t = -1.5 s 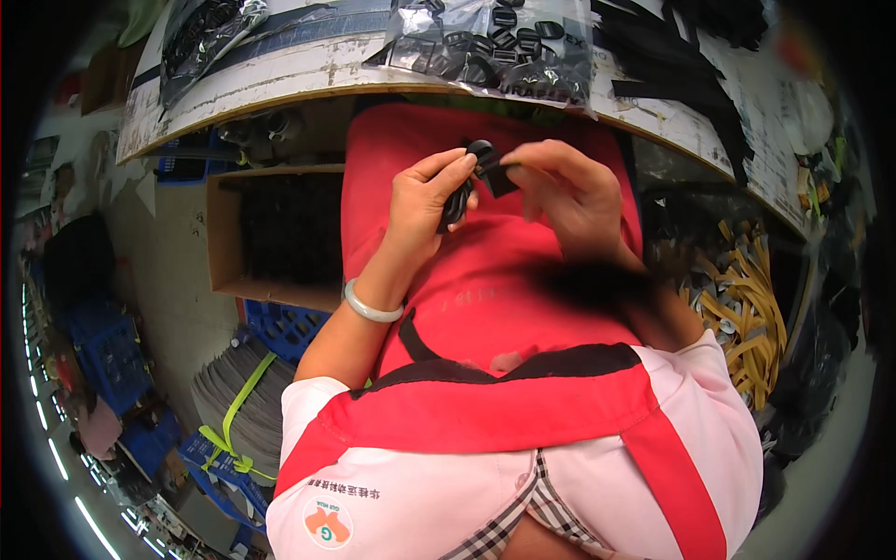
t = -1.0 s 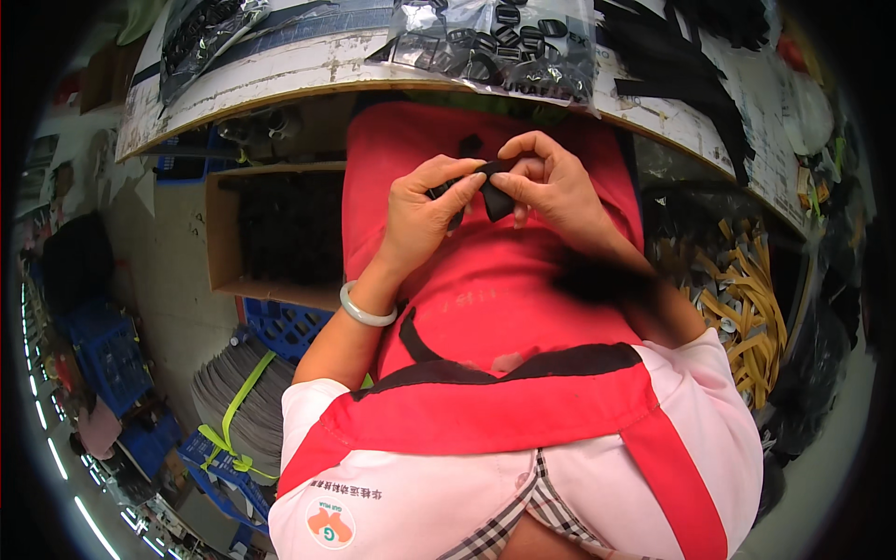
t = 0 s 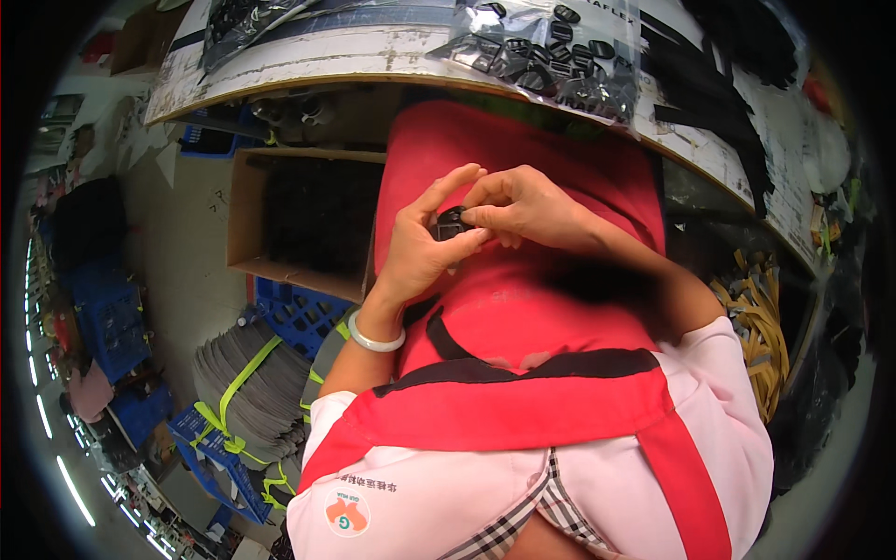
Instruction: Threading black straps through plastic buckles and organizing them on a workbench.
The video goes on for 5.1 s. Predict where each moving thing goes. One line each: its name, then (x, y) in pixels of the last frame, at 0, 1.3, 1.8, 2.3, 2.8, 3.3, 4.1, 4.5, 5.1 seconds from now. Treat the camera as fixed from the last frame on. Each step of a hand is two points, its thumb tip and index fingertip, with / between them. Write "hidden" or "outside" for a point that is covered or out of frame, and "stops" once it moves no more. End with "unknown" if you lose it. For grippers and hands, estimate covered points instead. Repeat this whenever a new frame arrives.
black plastic buckle: (454, 220) (529, 171) (544, 163) (542, 160) (534, 154) (540, 177) hidden hidden hidden
black webbing strap: hidden (653, 139) (578, 208) (570, 206) (557, 183) (543, 201) hidden hidden hidden
black plastic buckle: hidden hidden hidden hidden hidden hidden (455, 222) (502, 187) (515, 192)
handful of black plastic buckles: (442, 232) (504, 212) (506, 189) (511, 192) (507, 198) (493, 188) (442, 232) (453, 243) (489, 226)
left hand: (478, 234)/(467, 170) (525, 176)/(531, 188) (537, 179)/(540, 165) (533, 179)/(537, 165) (524, 157)/(531, 155) (529, 185)/(536, 176) (477, 233)/(469, 160) (480, 213)/(491, 183) (500, 180)/(513, 198)
right hand: (468, 219)/(466, 224) (659, 156)/(655, 153) (568, 171)/(560, 186) (566, 161)/(551, 165) (576, 187)/(572, 175) (560, 166)/(553, 173) (466, 211)/(467, 222) (515, 190)/(513, 194) (673, 111)/(682, 92)

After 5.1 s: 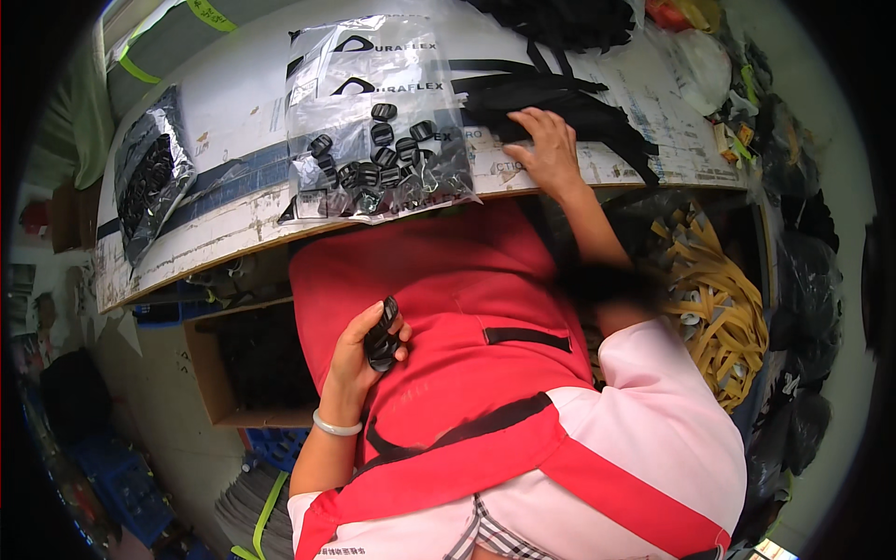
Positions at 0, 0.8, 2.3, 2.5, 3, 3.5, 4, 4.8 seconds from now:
black plastic buckle: (389, 309) (400, 290) (377, 281) (382, 285) (373, 313) hidden hidden hidden
black webbing strap: hidden hidden (406, 301) (405, 310) (382, 328) hidden hidden hidden
black plastic buckle: hidden hidden hidden hidden hidden hidden (377, 312) (394, 288)
handful of black plastic buckles: (379, 347) (386, 339) (373, 328) (375, 331) (361, 354) hidden hidden hidden
left hand: (373, 306)/(389, 315) (392, 295)/(404, 295) (372, 285)/(380, 275) (376, 293)/(381, 282) (362, 321)/(369, 314) (303, 350)/(312, 341) (379, 320)/(387, 324) (389, 296)/(401, 296)
right hand: (510, 146)/(510, 124) (509, 211)/(502, 192) (407, 295)/(419, 299) (401, 296)/(419, 309) (384, 287)/(391, 296) (347, 348)/(354, 350) (390, 311)/(392, 308) (456, 263)/(457, 259)

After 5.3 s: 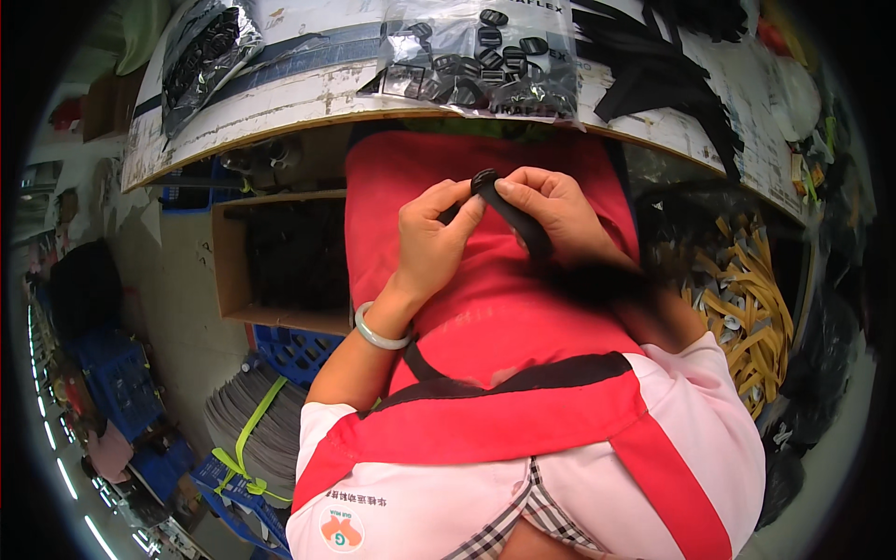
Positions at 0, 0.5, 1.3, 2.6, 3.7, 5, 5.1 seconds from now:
black plastic buckle: (484, 182) (486, 183) (474, 190) (275, 245) hidden hidden hidden
black webbing strap: (524, 224) (525, 214) (498, 204) (374, 220) hidden hidden hidden
black plastic buckle: hidden hidden hidden hidden (454, 207) (469, 185) (465, 182)
handful of black plastic buckles: (448, 214) (449, 224) (450, 239) (288, 297) (448, 234) (432, 219) (428, 219)
left hand: (480, 202)/(482, 187) (484, 200)/(485, 182) (463, 188)/(472, 184) (259, 252)/(260, 242) (441, 185)/(469, 182) (465, 204)/(469, 196) (463, 203)/(464, 194)
right hand: (504, 185)/(502, 204) (509, 174)/(502, 181) (508, 193)/(503, 185) (473, 217)/(465, 201) (462, 203)/(468, 215) (492, 196)/(488, 204) (491, 194)/(487, 199)

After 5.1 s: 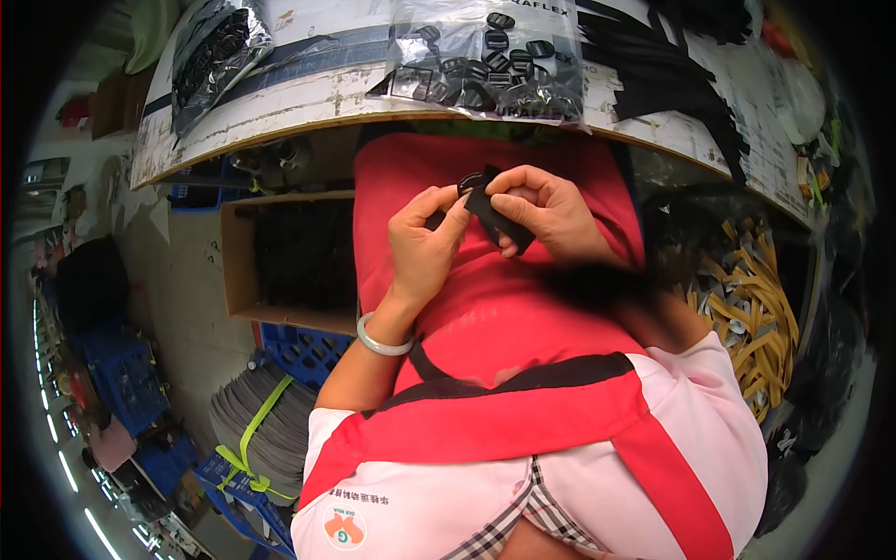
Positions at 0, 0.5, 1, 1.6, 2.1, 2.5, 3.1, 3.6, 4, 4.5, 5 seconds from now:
black plastic buckle: (472, 183) (477, 186) (480, 189) (479, 190) (426, 239) hidden hidden hidden hidden hidden hidden
black webbing strap: (504, 224) (510, 213) (508, 216) (494, 217) (441, 219) hidden hidden hidden hidden hidden hidden
black plastic buckle: hidden hidden hidden hidden hidden hidden (460, 215) (463, 195) (486, 234) (475, 231) (474, 199)
black webbing strap: hidden hidden hidden hidden hidden hidden hidden (668, 115) (536, 244) (508, 242) (517, 244)
handful of black plastic buckles: (435, 220) (443, 225) (445, 229) (438, 217) hidden hidden hidden (444, 252) (449, 281) (451, 285) (450, 270)
left hand: (469, 205)/(471, 196) (472, 203)/(471, 192) (477, 210)/(475, 198) (471, 198)/(476, 187) (395, 240)/(409, 234) (359, 234)/(361, 205) (456, 224)/(466, 227) (455, 200)/(468, 215) (473, 221)/(468, 257) (469, 210)/(484, 238) (470, 215)/(482, 206)
right hand: (498, 196)/(494, 201) (504, 180)/(501, 178) (497, 183)/(486, 186) (498, 202)/(502, 197) (480, 180)/(480, 189) (441, 236)/(437, 230) (472, 214)/(470, 217) (631, 140)/(630, 124) (512, 223)/(497, 212) (491, 224)/(482, 222) (494, 205)/(492, 218)

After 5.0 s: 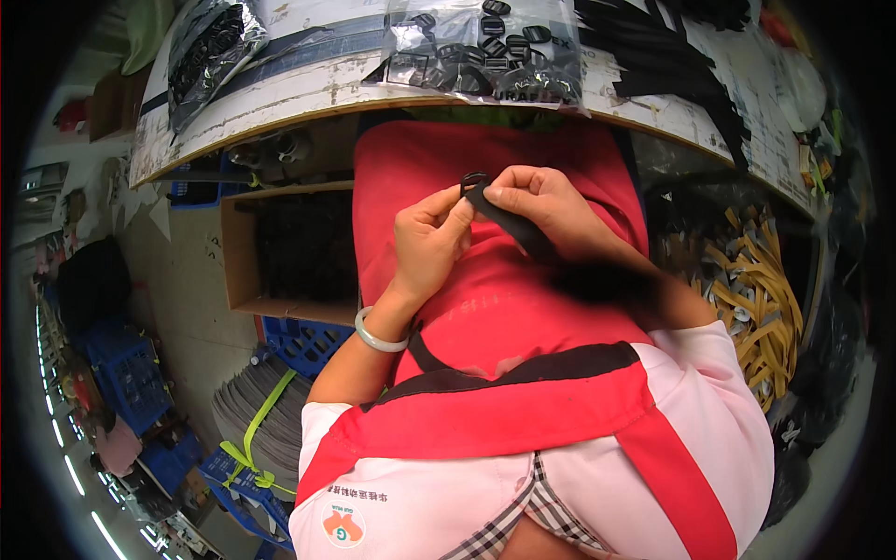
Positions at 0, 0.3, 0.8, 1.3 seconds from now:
black webbing strap: (518, 228) (518, 217) (488, 182) (490, 206)
handful of black plastic buckles: (450, 256) (449, 247) (448, 233) hidden
left hand: (470, 200)/(482, 191) (475, 197)/(477, 177) (464, 179)/(474, 174) (473, 194)/(476, 181)
right hand: (494, 189)/(493, 203) (498, 166)/(491, 181) (506, 187)/(500, 181) (503, 173)/(498, 180)

